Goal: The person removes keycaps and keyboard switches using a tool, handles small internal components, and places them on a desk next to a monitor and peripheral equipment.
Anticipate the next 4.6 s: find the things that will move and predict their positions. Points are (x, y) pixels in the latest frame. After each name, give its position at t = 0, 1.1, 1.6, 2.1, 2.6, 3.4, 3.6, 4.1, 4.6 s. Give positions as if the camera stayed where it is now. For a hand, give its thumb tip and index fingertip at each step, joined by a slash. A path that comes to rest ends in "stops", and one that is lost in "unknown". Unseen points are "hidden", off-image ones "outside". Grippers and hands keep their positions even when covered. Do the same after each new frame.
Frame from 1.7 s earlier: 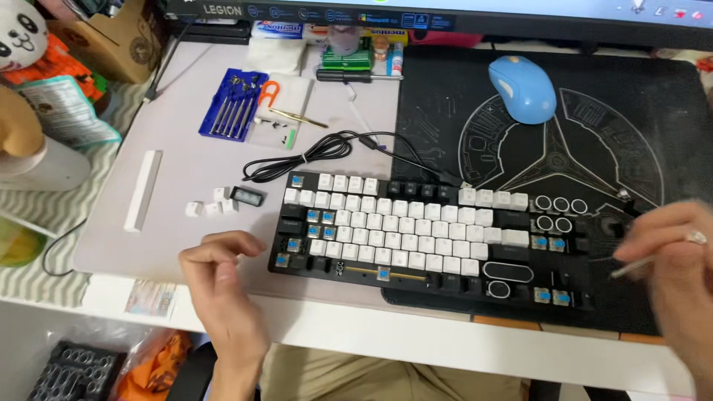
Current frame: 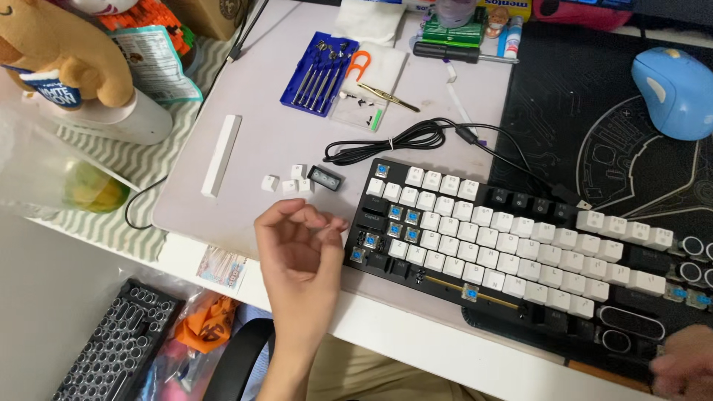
small metal screwdriver: hidden (554, 388) (574, 390) (609, 397) (597, 349) (577, 274) (572, 255) (640, 280) (661, 321)
white keycap: (492, 280) (492, 280) (492, 280) (492, 280) (492, 280) (537, 257) (535, 263) (529, 276) (524, 288)
left hand: (332, 231)/(304, 207) (442, 249)/(426, 229) (440, 245)/(430, 242) (438, 247)/(426, 233) (440, 246)/(423, 227) (477, 297)/(486, 261) (522, 285)/(533, 254) (501, 303)/(514, 268) (519, 297)/(515, 285)
right hand: (671, 381)/(658, 369) outside/(521, 376) outside/(543, 386) outside/(566, 382) (509, 303)/(522, 276) (532, 271)/(553, 254) (511, 268)/(542, 265) (583, 270)/(594, 269) (603, 301)/(613, 291)

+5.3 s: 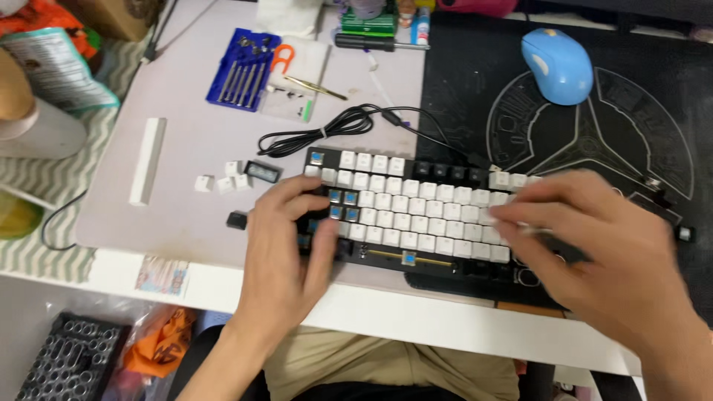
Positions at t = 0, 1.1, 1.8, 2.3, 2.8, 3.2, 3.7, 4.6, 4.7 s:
small metal screwdriver: (533, 231) (374, 200) (304, 201) (315, 177) (326, 153) (335, 135) hidden hidden hidden
white keycap: (368, 216) hidden (289, 208) (290, 200) (293, 199) (283, 195) (241, 218) (240, 189) (240, 189)
white keycap: (367, 199) hidden hidden hidden hidden (331, 162) (280, 197) (270, 197) (270, 197)
left hand: (335, 225)/(328, 201) (367, 257)/(307, 174) (302, 224)/(276, 190) (293, 214)/(290, 193) (295, 214)/(289, 191) (285, 212)/(276, 188) (245, 230)/(241, 214) (378, 265)/(371, 245) (377, 263)/(372, 247)
right hand: (505, 226)/(494, 213) (380, 230)/(377, 215) (300, 202)/(299, 200) (370, 218)/(384, 202) (387, 221)/(374, 198) (339, 189)/(338, 158) (285, 208)/(279, 194) (397, 211)/(398, 209) (399, 207)/(391, 210)

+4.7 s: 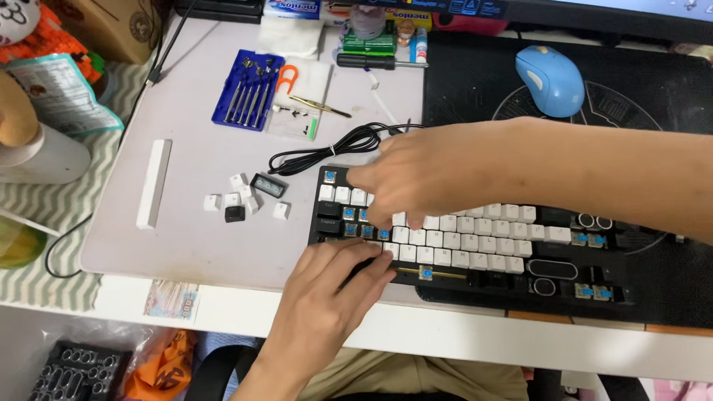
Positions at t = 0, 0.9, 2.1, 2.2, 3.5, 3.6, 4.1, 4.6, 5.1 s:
small metal screwdriver: hidden (399, 202) (291, 168) (292, 170) hidden hidden hidden hidden (362, 174)
white keycap: hidden hidden (290, 179) (290, 180) (310, 181) stops
white keycap: (401, 235) hidden (274, 199) (274, 196) (279, 202) (279, 202) (279, 202) (279, 202) hidden
white keycap: (412, 242) (412, 242) (412, 242) (412, 242) (412, 242) (412, 242) (419, 253) (419, 258) (306, 182)
left hand: (390, 274)/(385, 258) (409, 241)/(393, 234) (283, 205)/(272, 198) (282, 206)/(271, 194) (423, 273)/(381, 192) (422, 269)/(393, 208) (421, 260)/(415, 246) (420, 260)/(414, 251) (296, 181)/(312, 185)
right hand: (407, 218)/(399, 221) (403, 218)/(395, 213) (299, 181)/(304, 176) (296, 184)/(300, 178) (436, 237)/(442, 226) (426, 229)/(432, 219) (436, 238)/(417, 222) (431, 225)/(417, 224) (355, 193)/(362, 193)

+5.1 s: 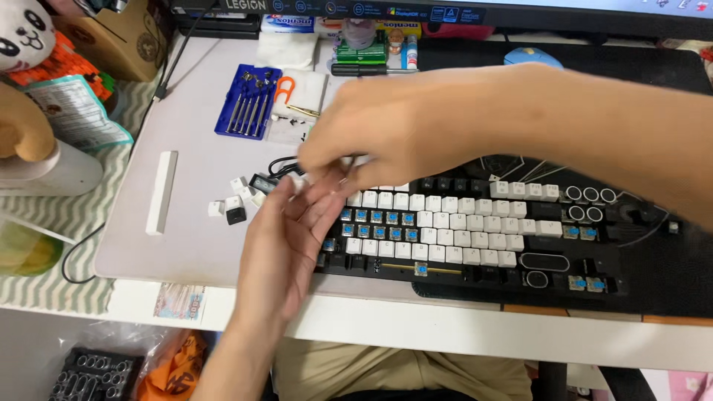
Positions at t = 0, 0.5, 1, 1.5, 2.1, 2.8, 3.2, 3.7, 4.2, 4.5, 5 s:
small metal screwdriver: (349, 170) (399, 145) hidden hidden hidden (435, 179) hidden hidden hidden hidden hidden
white keycap: (299, 182) (263, 232) (264, 225) (266, 218) stops
white keycap: (424, 219) (424, 219) (424, 219) (424, 219) (424, 219) (420, 198) hidden hidden hidden hidden hidden
left hand: (290, 181)/(305, 184) (266, 237)/(262, 240) (296, 232)/(279, 187) (404, 275)/(381, 199) (416, 280)/(392, 193) (402, 194)/(411, 174) (441, 244)/(412, 182) (440, 252)/(415, 194) (441, 252)/(409, 222) (440, 252)/(405, 214) (439, 249)/(409, 202)
right hand: (343, 189)/(349, 188) (393, 170)/(376, 159) (459, 224)/(435, 220) (427, 226)/(430, 225) (443, 208)/(446, 201) (422, 185)/(391, 190) (456, 229)/(453, 217) (445, 240)/(439, 227) (438, 250)/(408, 234) (439, 247)/(421, 231) (436, 241)/(449, 225)

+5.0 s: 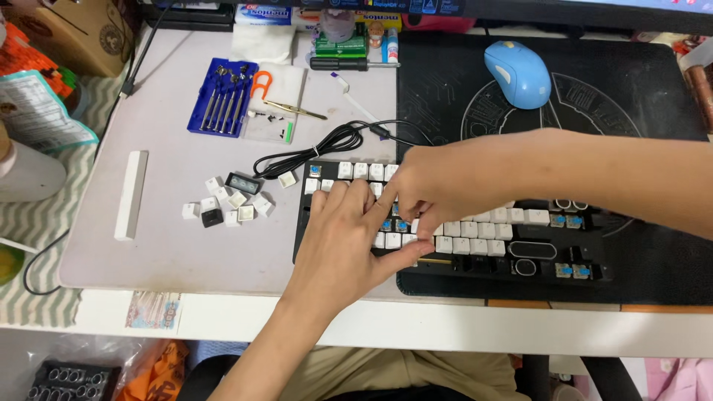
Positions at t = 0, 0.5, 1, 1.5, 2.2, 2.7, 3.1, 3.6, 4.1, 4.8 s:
small metal screwdriver: hidden (360, 148) (408, 113) (624, 228) (600, 230) (612, 190) (609, 231) (601, 255) (601, 251) (651, 188)
long black keycap: (531, 233) (531, 233) (531, 233) (531, 233) (534, 236) (539, 210) (525, 198) (523, 231) (425, 203) (293, 167)
left hand: (427, 244)/(396, 197) (314, 167)/(358, 165) (261, 217)/(271, 210) (268, 209)/(271, 194) (553, 283)/(535, 184) (549, 232)/(560, 188) (518, 206)/(510, 214) (543, 260)/(516, 229) (543, 253)/(513, 230) (309, 178)/(299, 162)
right hand: (424, 237)/(437, 220) (360, 200)/(372, 175) (405, 151)/(387, 118) (593, 230)/(575, 236) (540, 230)/(561, 253) (540, 199)/(566, 222) (562, 220)/(560, 251) (543, 220)/(559, 237) (543, 211)/(557, 229) (598, 194)/(578, 197)

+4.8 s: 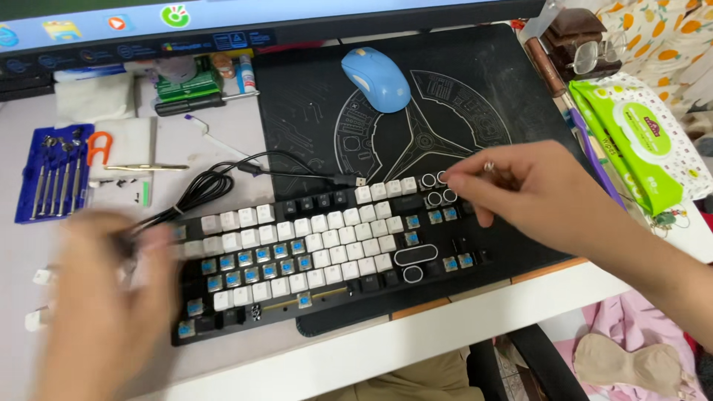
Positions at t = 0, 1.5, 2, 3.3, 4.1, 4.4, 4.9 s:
small metal screwdriver: (489, 169) (424, 131) (386, 134) (398, 185) hidden hidden hidden
long black keycap: (123, 243) (120, 325) stops
wide black keycap: (405, 204) (417, 132) (377, 149) hidden (377, 157) stops
left hand: (161, 243)/(142, 230) (398, 300)/(359, 202) (334, 306)/(294, 248) (320, 191)/(352, 168) (383, 272)/(358, 213) (381, 275)/(356, 215) (377, 271)/(352, 226)
right hand: (448, 185)/(437, 190) (412, 149)/(412, 130) (379, 157)/(392, 148) (352, 198)/(326, 169) (377, 246)/(411, 255) (370, 246)/(402, 250) (362, 247)/(392, 246)

